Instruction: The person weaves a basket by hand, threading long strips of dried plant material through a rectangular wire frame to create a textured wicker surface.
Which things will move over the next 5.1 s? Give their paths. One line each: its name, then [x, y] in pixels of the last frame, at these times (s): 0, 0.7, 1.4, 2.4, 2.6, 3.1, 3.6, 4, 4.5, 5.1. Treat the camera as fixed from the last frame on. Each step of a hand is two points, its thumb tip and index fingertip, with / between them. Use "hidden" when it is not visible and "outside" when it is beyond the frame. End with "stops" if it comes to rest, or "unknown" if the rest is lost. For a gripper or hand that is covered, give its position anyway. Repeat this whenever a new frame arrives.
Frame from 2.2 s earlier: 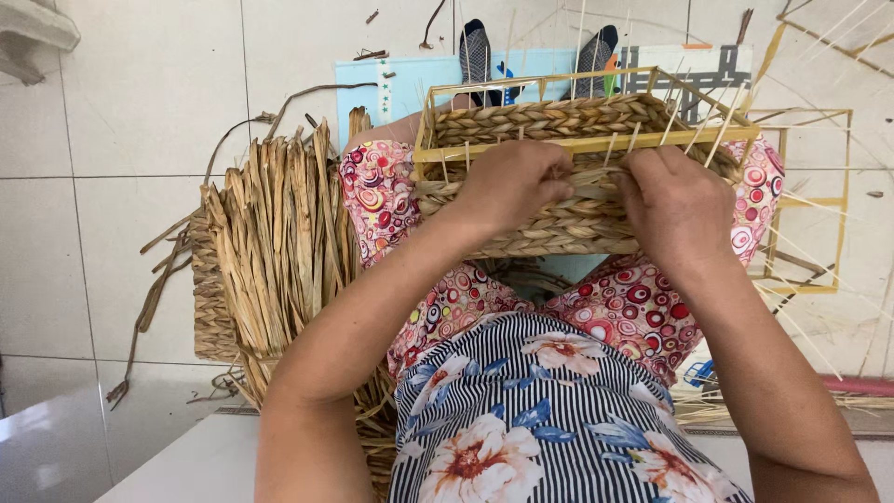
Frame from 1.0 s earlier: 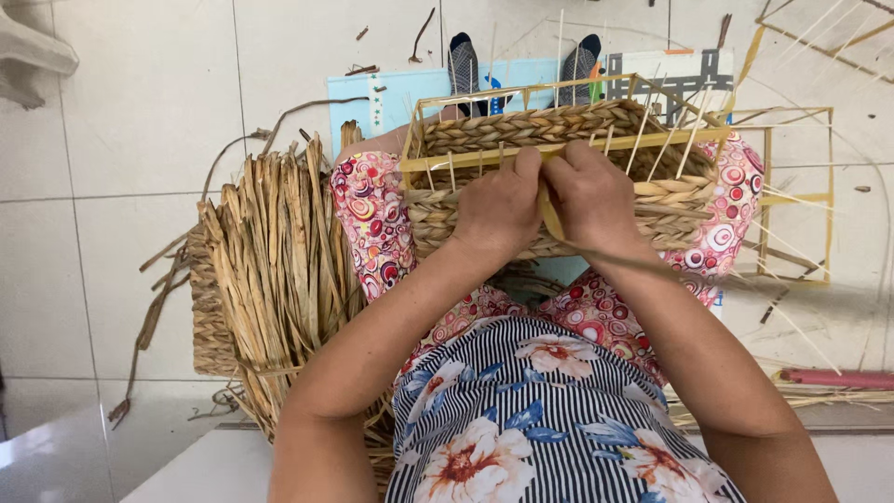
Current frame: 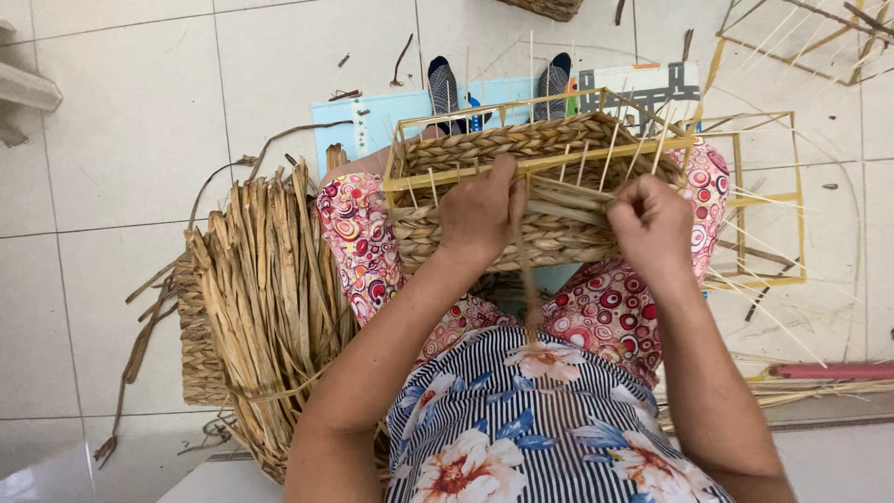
thin brownish dried plant strip: [528, 265] [503, 284] [613, 183] [645, 190] [650, 182] [621, 151] [588, 143] [560, 199] [556, 216] [591, 224]
left hand: [519, 187]/[507, 184] [515, 181]/[506, 182] [486, 213]/[464, 174] [531, 192]/[538, 188] [534, 192]/[538, 185] [540, 200]/[540, 190] [527, 192]/[528, 182] [546, 194]/[544, 196] [446, 183]/[446, 167] [307, 273]/[303, 276]
right hand: [621, 199]/[624, 202] [625, 195]/[635, 175] [693, 193]/[697, 193] [770, 195]/[742, 192] [810, 189]/[752, 177] [641, 189]/[629, 183] [549, 222]/[546, 219] [602, 197]/[608, 186] [619, 193]/[657, 202] [668, 226]/[684, 223]

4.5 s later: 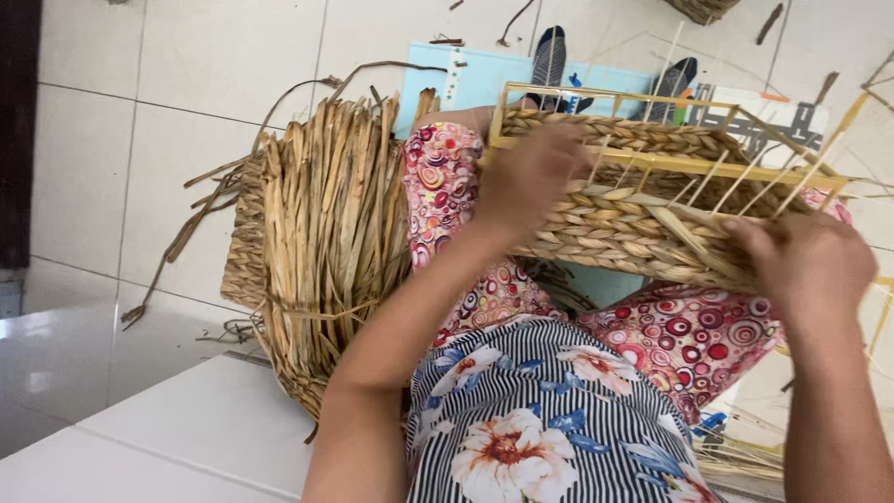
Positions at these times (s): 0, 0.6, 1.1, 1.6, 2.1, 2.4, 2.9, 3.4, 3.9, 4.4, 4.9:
rectangular woven basket on wire frame: [657, 193] [642, 208] [653, 204] [658, 210] [658, 209] [651, 208] [651, 207] [655, 211] [655, 211] [656, 205] [648, 208]
long pale dried plant strip: hidden hidden hidden hidden hidden [327, 177] [355, 162] [605, 229] outside [716, 242] [693, 245]
thin brownish dried plant strip: [712, 221] [713, 246] [727, 251] [739, 260] [726, 237] [726, 237] hidden hidden hidden hidden hidden
left hand: [567, 160]/[570, 145] [376, 213]/[371, 215] [358, 195]/[358, 192] [322, 228]/[319, 225] [318, 217]/[322, 218] [326, 223]/[323, 216] [342, 206]/[346, 206] [477, 262]/[486, 263] [455, 179]/[457, 168] [685, 258]/[687, 246] [662, 210]/[666, 197]
right hand: [738, 225]/[776, 246] [767, 276]/[784, 278] [774, 281]/[784, 284] [780, 275]/[786, 276] [796, 261]/[820, 251] [743, 248]/[768, 232] [696, 245]/[708, 228] [646, 224]/[640, 203] [756, 249]/[757, 233] [703, 270]/[706, 259] [708, 253]/[712, 246]

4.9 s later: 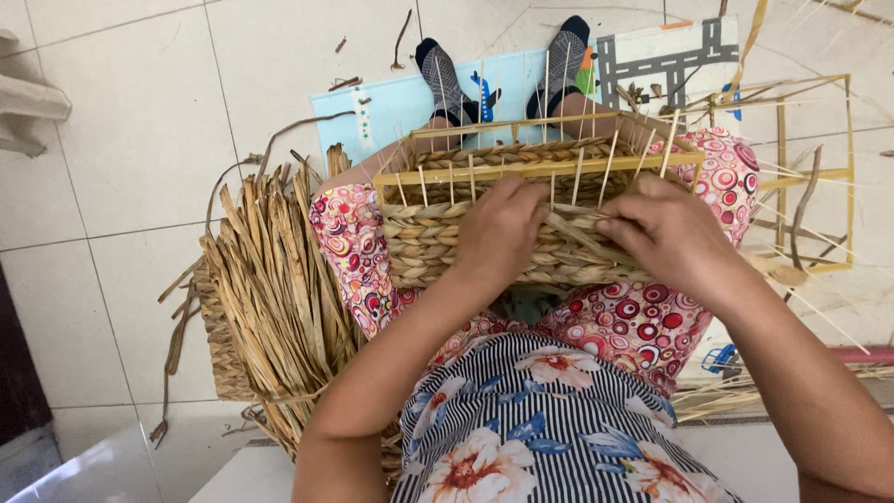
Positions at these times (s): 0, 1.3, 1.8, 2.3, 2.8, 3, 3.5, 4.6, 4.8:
long pale dried plant strip: [587, 226] [617, 228] [595, 249] [642, 267] [791, 171] [743, 145] [737, 157] [656, 217] [690, 231]
left hand: [546, 204]/[545, 191] [575, 207]/[571, 207] [572, 203]/[571, 198] [587, 196]/[581, 182] [595, 208]/[591, 206] [593, 202]/[587, 202] [593, 195]/[590, 186] [613, 224]/[622, 212] [625, 219]/[620, 211]
right hand: [603, 228]/[608, 218] [675, 174]/[685, 181] [594, 229]/[591, 221] [656, 228]/[665, 217] [648, 204]/[658, 198] [626, 206]/[626, 199] [615, 232]/[613, 226] [699, 224]/[689, 211] [720, 189]/[735, 189]

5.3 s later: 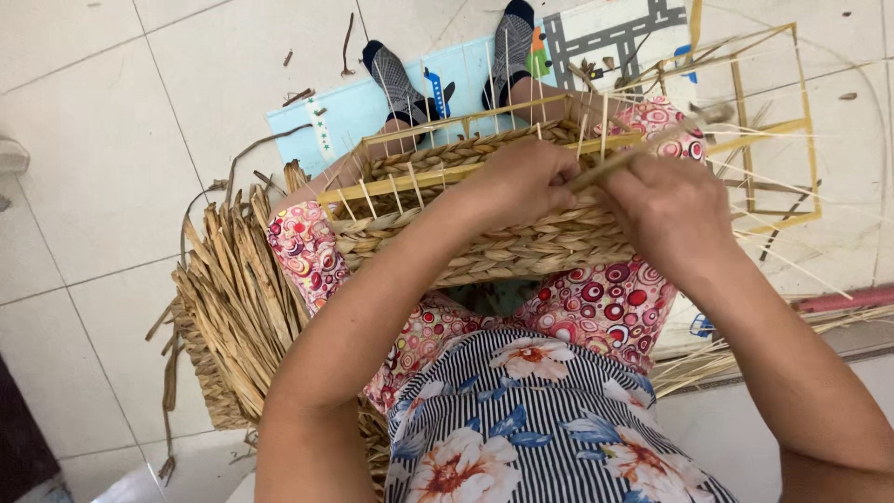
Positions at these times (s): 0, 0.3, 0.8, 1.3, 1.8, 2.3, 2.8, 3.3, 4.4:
long pale dried plant strip: [594, 203] [608, 226] [600, 246] [607, 246] [649, 179] [694, 151] [669, 173] [647, 201] [678, 208]
left hand: [573, 199]/[572, 195] [577, 198]/[567, 198] [586, 189]/[586, 187] [579, 182]/[574, 179] [597, 197]/[593, 196] [593, 194]/[595, 190] [602, 185]/[609, 179] [618, 169]/[610, 172] [620, 182]/[608, 188]
right hand: [598, 193]/[614, 191] [610, 194]/[612, 186] [606, 219]/[601, 213] [618, 213]/[635, 206] [656, 192]/[689, 174] [618, 183]/[605, 167] [680, 188]/[680, 168] [668, 203]/[666, 201] [607, 252]/[614, 247]

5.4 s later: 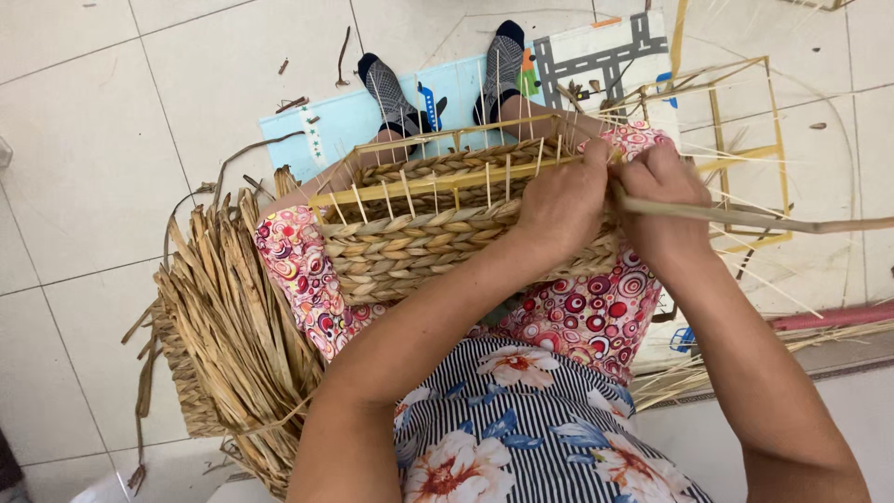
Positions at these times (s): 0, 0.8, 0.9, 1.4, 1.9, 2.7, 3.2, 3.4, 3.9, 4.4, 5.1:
long pale dried plant strip: hidden [653, 224] [656, 224] [654, 221] [653, 221] [705, 157] [680, 140] [761, 156] [629, 69] [660, 80] [653, 142]
left hand: [593, 191]/[592, 163] [599, 182]/[594, 177] [596, 181]/[593, 176] [594, 192]/[596, 175] [626, 173]/[605, 174] [596, 195]/[606, 175] [594, 192]/[601, 178] [605, 172]/[615, 133] [592, 188]/[606, 170] [585, 205]/[591, 189] [569, 225]/[572, 208]
right hand: [619, 181]/[620, 175] [642, 166]/[637, 157] [631, 172]/[630, 164] [671, 152]/[662, 124] [767, 197]/[721, 217] [640, 176]/[644, 173] [625, 165]/[635, 162] [615, 171]/[627, 166] [614, 171]/[603, 186] [605, 182]/[595, 183] [599, 183]/[591, 184]

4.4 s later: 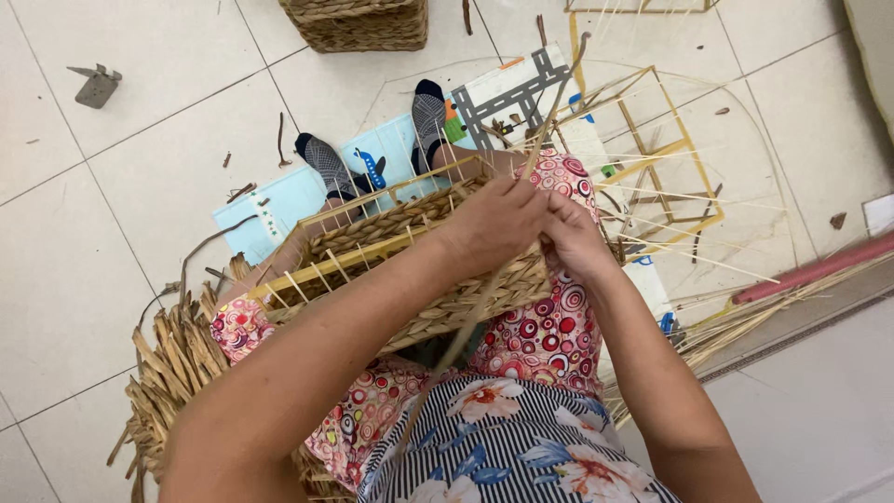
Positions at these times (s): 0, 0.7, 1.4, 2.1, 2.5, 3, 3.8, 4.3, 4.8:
rectangular woven basket on wire frame: [412, 263] [421, 259] [425, 269] [408, 271] [418, 255] [424, 257] [400, 276] [391, 280] [411, 264]
long pale dried plant strip: [548, 119] [549, 173] [550, 168] [479, 319] [352, 337] [352, 337] hidden hidden hidden
left hand: [520, 232]/[522, 216] [509, 252]/[510, 236] [508, 212]/[510, 194] [398, 418]/[399, 396] [233, 304]/[233, 301] [308, 314]/[308, 323] [303, 306]/[315, 294] [344, 375]/[323, 342] [250, 372]/[253, 375]
right hand: [538, 207]/[530, 209] [534, 208]/[527, 210] [529, 204]/[527, 209] [527, 206]/[528, 210] [544, 194]/[544, 200] [573, 164]/[570, 162] [467, 283]/[467, 252] [469, 276]/[468, 259] [501, 251]/[498, 241]

